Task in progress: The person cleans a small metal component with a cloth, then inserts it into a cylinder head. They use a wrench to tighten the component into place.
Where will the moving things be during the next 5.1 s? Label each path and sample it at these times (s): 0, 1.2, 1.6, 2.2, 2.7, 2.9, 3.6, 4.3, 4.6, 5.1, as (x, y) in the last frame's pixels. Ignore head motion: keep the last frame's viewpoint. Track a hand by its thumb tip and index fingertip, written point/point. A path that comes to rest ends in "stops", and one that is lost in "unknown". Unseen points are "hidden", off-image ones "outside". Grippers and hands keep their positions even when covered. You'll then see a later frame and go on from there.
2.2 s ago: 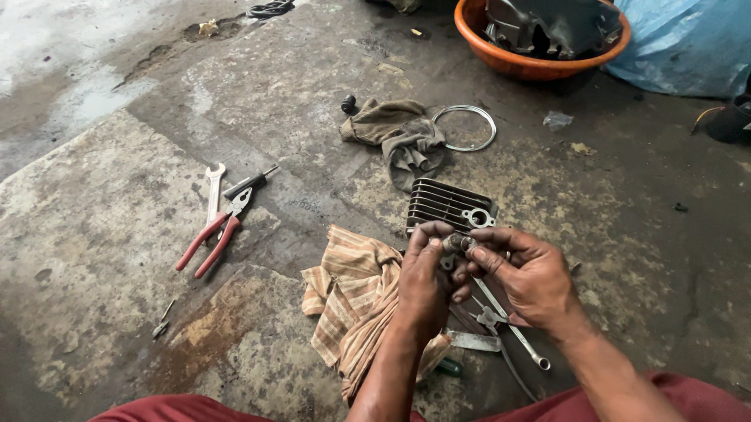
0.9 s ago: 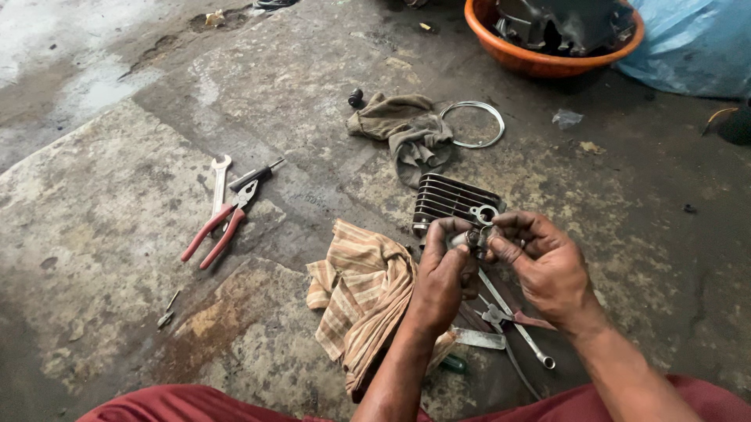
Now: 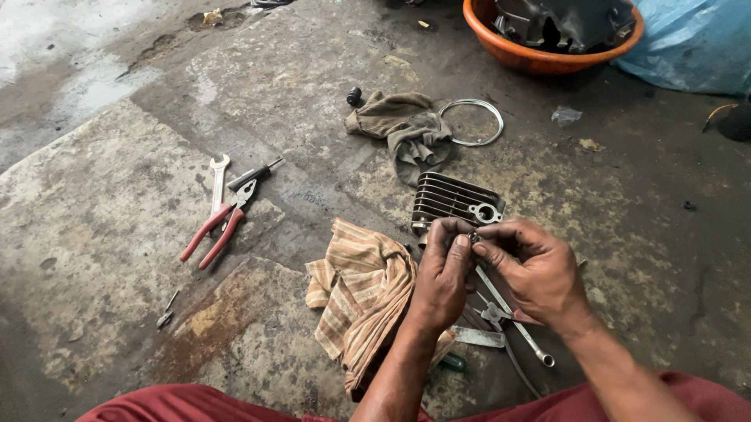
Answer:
small metal tensioner component: (468, 240) (473, 247) (473, 248) (469, 245) (469, 244) (471, 246) (462, 248) (459, 254) (456, 254) (450, 255)
left hand: (465, 236)/(471, 233) (466, 240)/(476, 229) (470, 245)/(476, 231) (472, 247)/(470, 231) (474, 250)/(468, 235) (478, 252)/(471, 237) (463, 253)/(454, 244) (456, 261)/(450, 252) (454, 254)/(449, 249) (436, 245)/(446, 235)
right hand: (481, 251)/(480, 237) (486, 261)/(479, 241) (484, 262)/(480, 241) (492, 257)/(483, 237) (486, 261)/(484, 236) (488, 260)/(485, 236) (473, 265)/(472, 242) (467, 266)/(465, 246) (467, 265)/(466, 248) (460, 264)/(461, 233)

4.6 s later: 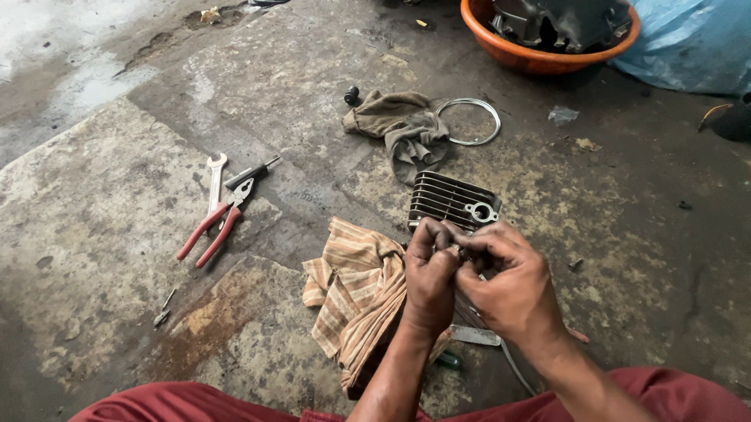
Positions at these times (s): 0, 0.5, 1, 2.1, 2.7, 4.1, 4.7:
small metal tensioner component: (453, 252) (446, 253) (415, 240) (461, 261) (461, 264) (455, 251) (462, 247)
flat metal scraper blade: (474, 335) (474, 335) (464, 335) hidden hidden (499, 239) (490, 251)
left hand: (451, 253)/(445, 247) (432, 243)/(442, 233) (406, 232)/(413, 221) (462, 246)/(468, 248) (463, 250)/(472, 253) (444, 239)/(447, 232) (458, 251)/(459, 244)
right hand: (464, 264)/(462, 247) (457, 262)/(457, 231) (483, 338)/(467, 319) (515, 252)/(470, 243) (494, 258)/(470, 244) (513, 247)/(503, 229) (490, 266)/(491, 256)

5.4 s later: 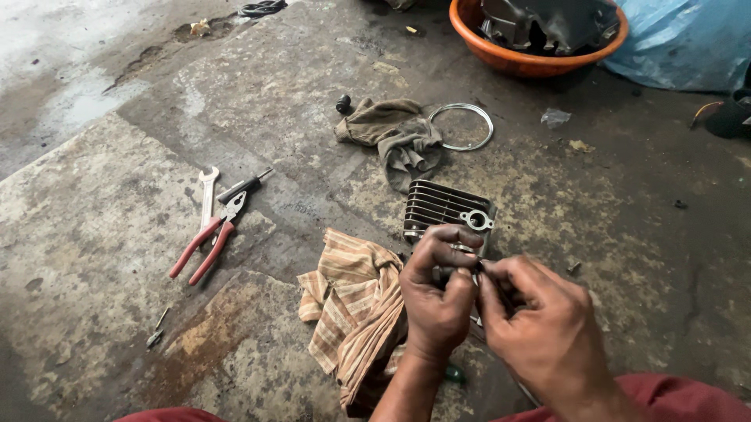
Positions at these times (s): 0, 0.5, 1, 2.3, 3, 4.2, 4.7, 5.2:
small metal tensioner component: (460, 260) (462, 273) (462, 258) (467, 271) (461, 245) (460, 271) (456, 273) (472, 281)
flat metal scraper blade: (486, 268) (499, 271) (510, 269) (507, 277) (506, 254) (502, 283) (491, 288) (507, 273)
left hand: (461, 274)/(467, 269) (449, 264)/(452, 258) (460, 266)/(465, 237) (477, 258)/(474, 257) (462, 243)/(462, 237) (460, 275)/(461, 265) (464, 278)/(463, 270) (472, 269)/(477, 261)
right hand: (485, 288)/(489, 281) (478, 279)/(477, 267) (476, 277)/(478, 253) (487, 287)/(479, 260) (481, 270)/(484, 243) (480, 292)/(477, 262) (472, 300)/(475, 265) (490, 290)/(486, 261)

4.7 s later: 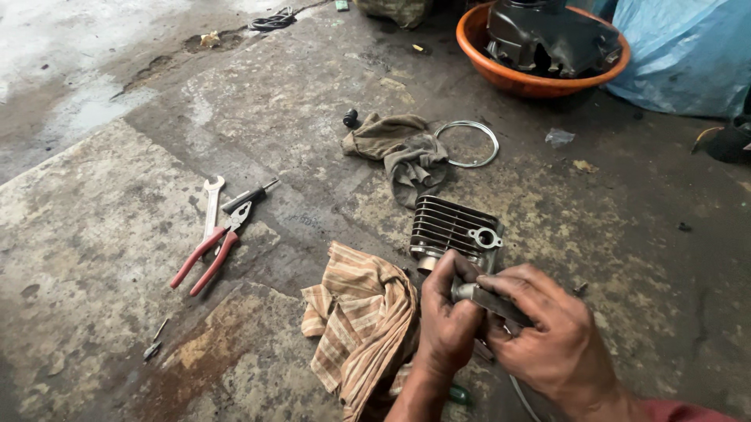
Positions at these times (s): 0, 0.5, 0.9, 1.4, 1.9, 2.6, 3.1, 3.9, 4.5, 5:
small metal tensioner component: (466, 292) (482, 300) (490, 283) (486, 277) (477, 277) (492, 277) (494, 285) (481, 275) (461, 275) (462, 270)
flat metal scraper blade: (502, 308) (517, 292) (524, 286) (521, 286) (511, 287) (524, 289) (519, 295) (510, 291) (489, 289) (488, 286)
left hand: (475, 297)/(473, 289) (482, 288)/(487, 280) (482, 274)/(484, 271) (479, 272)/(480, 268) (472, 270)/(469, 263) (475, 266)/(498, 270) (486, 273)/(488, 280) (478, 272)/(488, 272) (442, 258)/(460, 255) (440, 258)/(464, 258)
right hand: (482, 320)/(486, 284) (500, 310)/(495, 280) (503, 299)/(497, 275) (497, 298)/(497, 275) (491, 297)/(488, 275) (502, 294)/(502, 277) (502, 301)/(503, 277) (495, 299)/(495, 276) (463, 291)/(466, 271) (468, 282)/(475, 278)

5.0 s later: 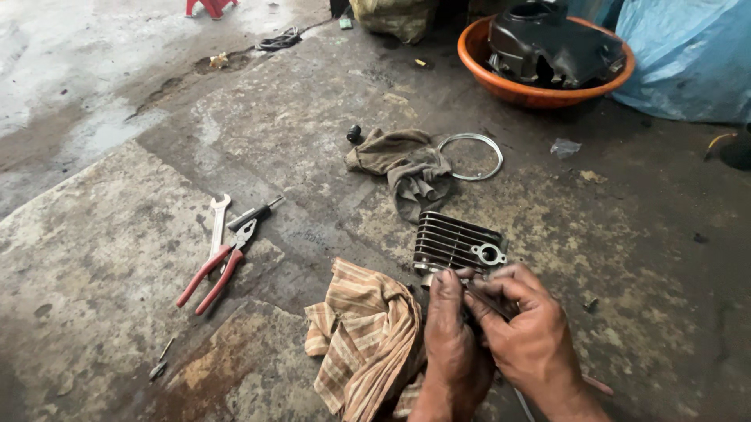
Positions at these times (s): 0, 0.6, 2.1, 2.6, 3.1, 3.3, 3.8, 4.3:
small metal tensioner component: (465, 287) (472, 291) (475, 312) (476, 325) (473, 301) (478, 309) (487, 307) (491, 309)
flat metal scraper blade: (492, 304) (490, 286) hidden hidden (577, 246) (535, 329) (510, 328) (517, 330)
left hand: (442, 275)/(467, 275) (456, 265)/(472, 280) (469, 291)/(475, 296) (472, 304)/(480, 308) (457, 277)/(470, 293) (459, 278)/(479, 296) (482, 284)/(484, 296) (480, 288)/(482, 303)
right hand: (471, 300)/(478, 295) (506, 294)/(491, 284) (491, 310)/(486, 299) (493, 325)/(478, 318) (543, 266)/(556, 248) (513, 318)/(510, 284) (515, 331)/(502, 292) (506, 321)/(499, 295)

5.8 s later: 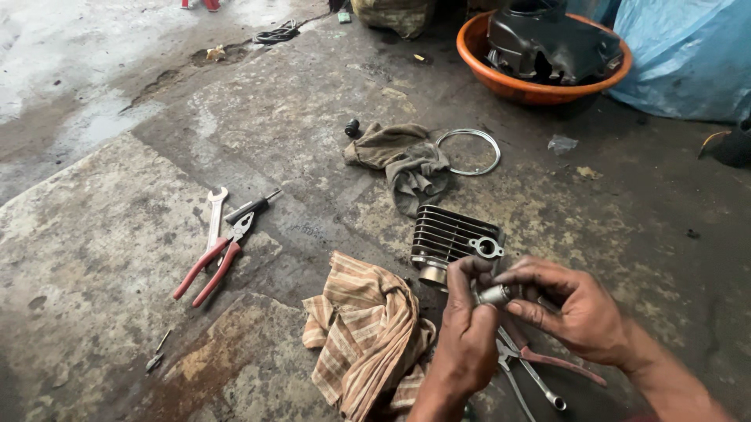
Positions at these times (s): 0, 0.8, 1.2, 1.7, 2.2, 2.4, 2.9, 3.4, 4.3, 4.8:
small metal tensioner component: (493, 294) (475, 303) (487, 290) (457, 283) (416, 272) (445, 280) (512, 299) (524, 282) (516, 255) (520, 250)
flat metal scraper blade: (542, 301) (536, 305) (541, 315) (547, 328) stops
orange striped cloth: (364, 332) (364, 332) (359, 339) (391, 284) (344, 274) (386, 275) (355, 311) (297, 309) stops
left hand: (483, 300)/(487, 268) (475, 317)/(468, 270) (444, 348)/(422, 276) (371, 255)/(383, 248) (306, 225)/(337, 221) (375, 247)/(385, 237) (376, 269)/(358, 249) (373, 278)/(361, 274) (393, 274)/(388, 270) (392, 262)/(388, 263)
right hand: (511, 315)/(496, 287) (519, 320)/(523, 306) (485, 298)/(483, 279) (389, 284)/(362, 285) (403, 297)/(389, 262) (388, 312)/(384, 298) (511, 306)/(495, 309) (547, 265)/(510, 266) (531, 256)/(510, 237) (537, 249)/(515, 234)

